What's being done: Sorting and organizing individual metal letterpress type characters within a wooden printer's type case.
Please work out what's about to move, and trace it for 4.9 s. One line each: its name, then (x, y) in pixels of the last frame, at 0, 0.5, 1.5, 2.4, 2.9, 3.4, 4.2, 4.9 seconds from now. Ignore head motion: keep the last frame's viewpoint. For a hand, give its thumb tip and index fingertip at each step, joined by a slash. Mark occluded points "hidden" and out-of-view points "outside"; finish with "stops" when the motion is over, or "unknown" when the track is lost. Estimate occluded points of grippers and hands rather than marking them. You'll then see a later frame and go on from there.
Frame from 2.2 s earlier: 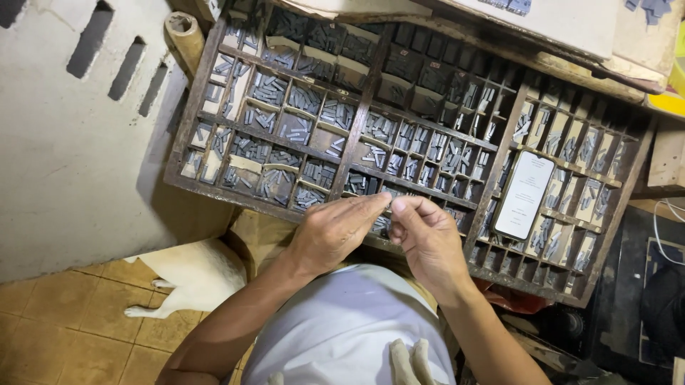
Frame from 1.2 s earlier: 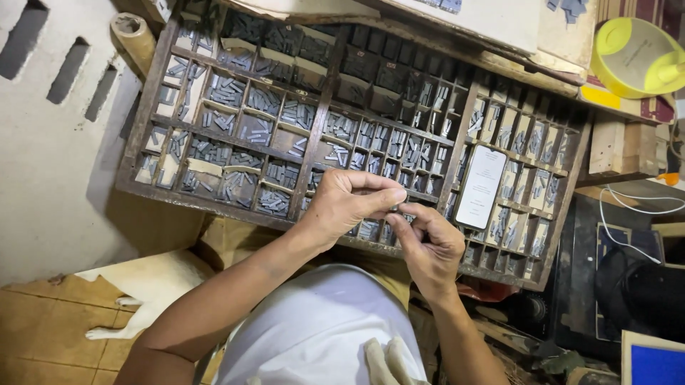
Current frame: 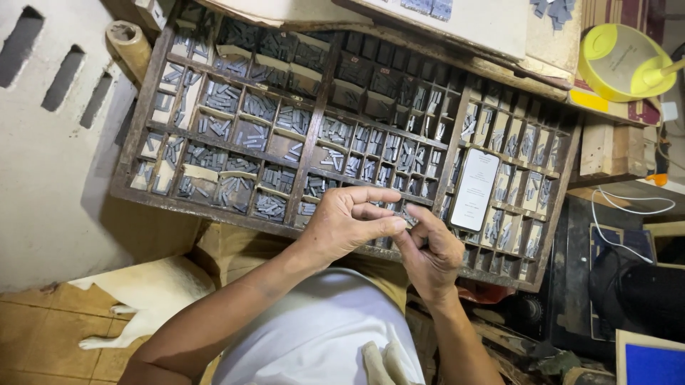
small bunch of metal type: (406, 217) (508, 154) hidden hidden hidden hidden (414, 152) (406, 166)
left hand: (402, 226)/(400, 193) (509, 168)/(515, 133) outside outside outside outside (409, 155)/(411, 96) (402, 168)/(409, 120)
right hand: (397, 223)/(408, 211) (487, 170)/(508, 150) outside unknown

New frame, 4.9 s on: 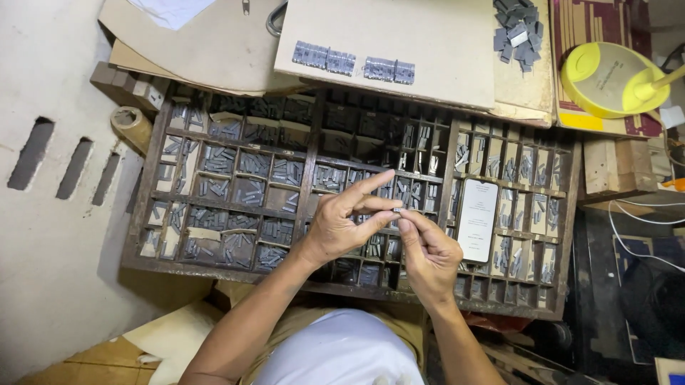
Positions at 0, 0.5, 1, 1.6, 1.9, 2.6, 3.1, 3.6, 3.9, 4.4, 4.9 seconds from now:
small bunch of metal type: (398, 211) (401, 214) (399, 217) (401, 220) (398, 217) (370, 241) (268, 289) (331, 256) (340, 241) (441, 83) (435, 79)
left hand: (393, 215)/(394, 170) (397, 222)/(398, 178) (395, 227)/(396, 184) (398, 227)/(398, 192) (393, 214)/(395, 198) (354, 251)/(357, 238) (267, 299)/(264, 280) (313, 271)/(324, 241) (330, 255)/(323, 232) (305, 243)/(300, 220) (293, 248)/(296, 228)
right hand: (405, 224)/(401, 214) (411, 231)/(407, 221) (405, 228)/(399, 217) (405, 226)/(397, 216) (406, 225)/(399, 215) (380, 245)/(373, 237) (258, 257)/(236, 248) (321, 266)/(313, 264) (348, 243)/(340, 243) (444, 90)/(448, 95) (439, 71)/(442, 79)

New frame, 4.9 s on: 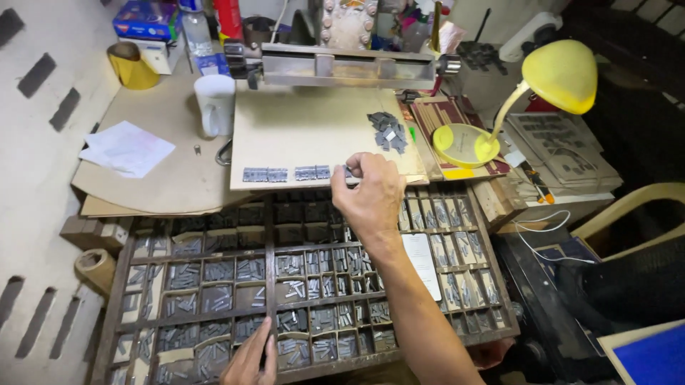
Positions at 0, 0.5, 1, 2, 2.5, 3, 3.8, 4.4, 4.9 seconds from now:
flat metal spacer: (391, 135) (392, 144) hidden hidden (457, 247) (457, 241) (354, 168) hidden hidden
left hand: (272, 339)/(271, 318) (272, 342)/(272, 325) (276, 341)/(275, 322) (280, 332)/(282, 320) (281, 330)/(284, 320) (280, 330)/(283, 320) (283, 344)/(280, 323) (274, 343)/(273, 324) outside
right hand: (348, 167)/(352, 171) (397, 145)/(395, 150) (441, 170)/(435, 164) (443, 252)/(434, 246) (462, 249)/(458, 245) (460, 245)/(460, 238) (359, 169)/(358, 172) (364, 156)/(358, 163) (197, 344)/(193, 342)

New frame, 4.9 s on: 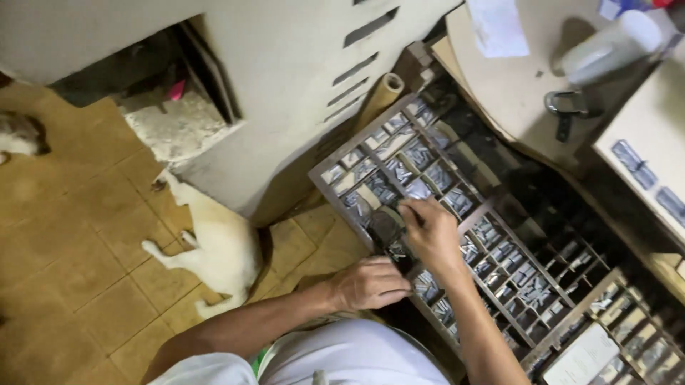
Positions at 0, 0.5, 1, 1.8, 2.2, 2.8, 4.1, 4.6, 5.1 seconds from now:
metal type piece: hidden hidden hidden hidden hidden hidden (445, 256) (365, 216) (361, 204)
left hand: (410, 293)/(414, 290) (352, 267)/(345, 268) (344, 256)/(332, 264) (331, 229)/(332, 228) (333, 231)/(332, 230) (350, 201)/(347, 196) (440, 260)/(449, 259) (363, 210)/(366, 208) (359, 215)/(363, 201)
right hand: (403, 208)/(401, 204) (336, 184)/(336, 174) (329, 182)/(331, 184) (367, 167)/(358, 161) (365, 170)/(357, 162) (359, 156)/(359, 155) (448, 259)/(446, 253) (483, 153)/(483, 150) (491, 134)/(490, 135)

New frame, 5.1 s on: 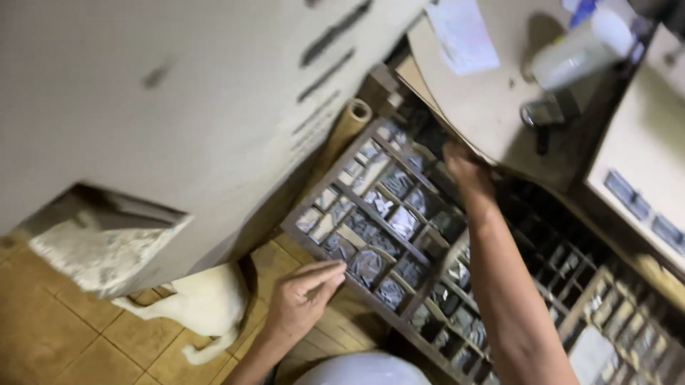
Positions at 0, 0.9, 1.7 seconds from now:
metal type piece: (344, 268) (367, 218) (425, 252)
left hand: (343, 281)/(345, 265) (361, 226)/(374, 215) (417, 266)/(422, 249)
right hand: (466, 148)/(465, 148) (466, 139)/(466, 146) (446, 259)/(445, 250)

